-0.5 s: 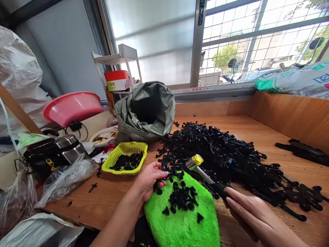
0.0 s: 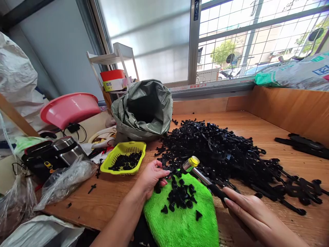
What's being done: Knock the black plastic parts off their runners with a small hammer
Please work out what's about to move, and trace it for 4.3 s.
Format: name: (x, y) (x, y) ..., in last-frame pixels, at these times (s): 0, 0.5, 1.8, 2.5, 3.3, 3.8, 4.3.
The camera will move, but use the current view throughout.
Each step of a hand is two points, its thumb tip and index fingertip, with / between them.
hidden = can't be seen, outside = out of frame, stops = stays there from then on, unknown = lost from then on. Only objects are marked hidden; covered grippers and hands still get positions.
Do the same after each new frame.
small hammer with yellow tip: (205, 180) (194, 180) (204, 178) (215, 181) (214, 183) (212, 180) (213, 172)
black plastic runner with parts: (164, 174) (165, 173) (159, 177) (175, 173) stops
left hand: (173, 171)/(163, 167) (173, 172)/(162, 169) (162, 170)/(162, 173) (176, 173)/(179, 174) stops
right hand: (230, 202)/(217, 193) (219, 196)/(212, 195) (226, 198)/(217, 191) (243, 208)/(228, 195) (242, 208)/(230, 195) (237, 199)/(225, 192) (237, 198)/(223, 190)

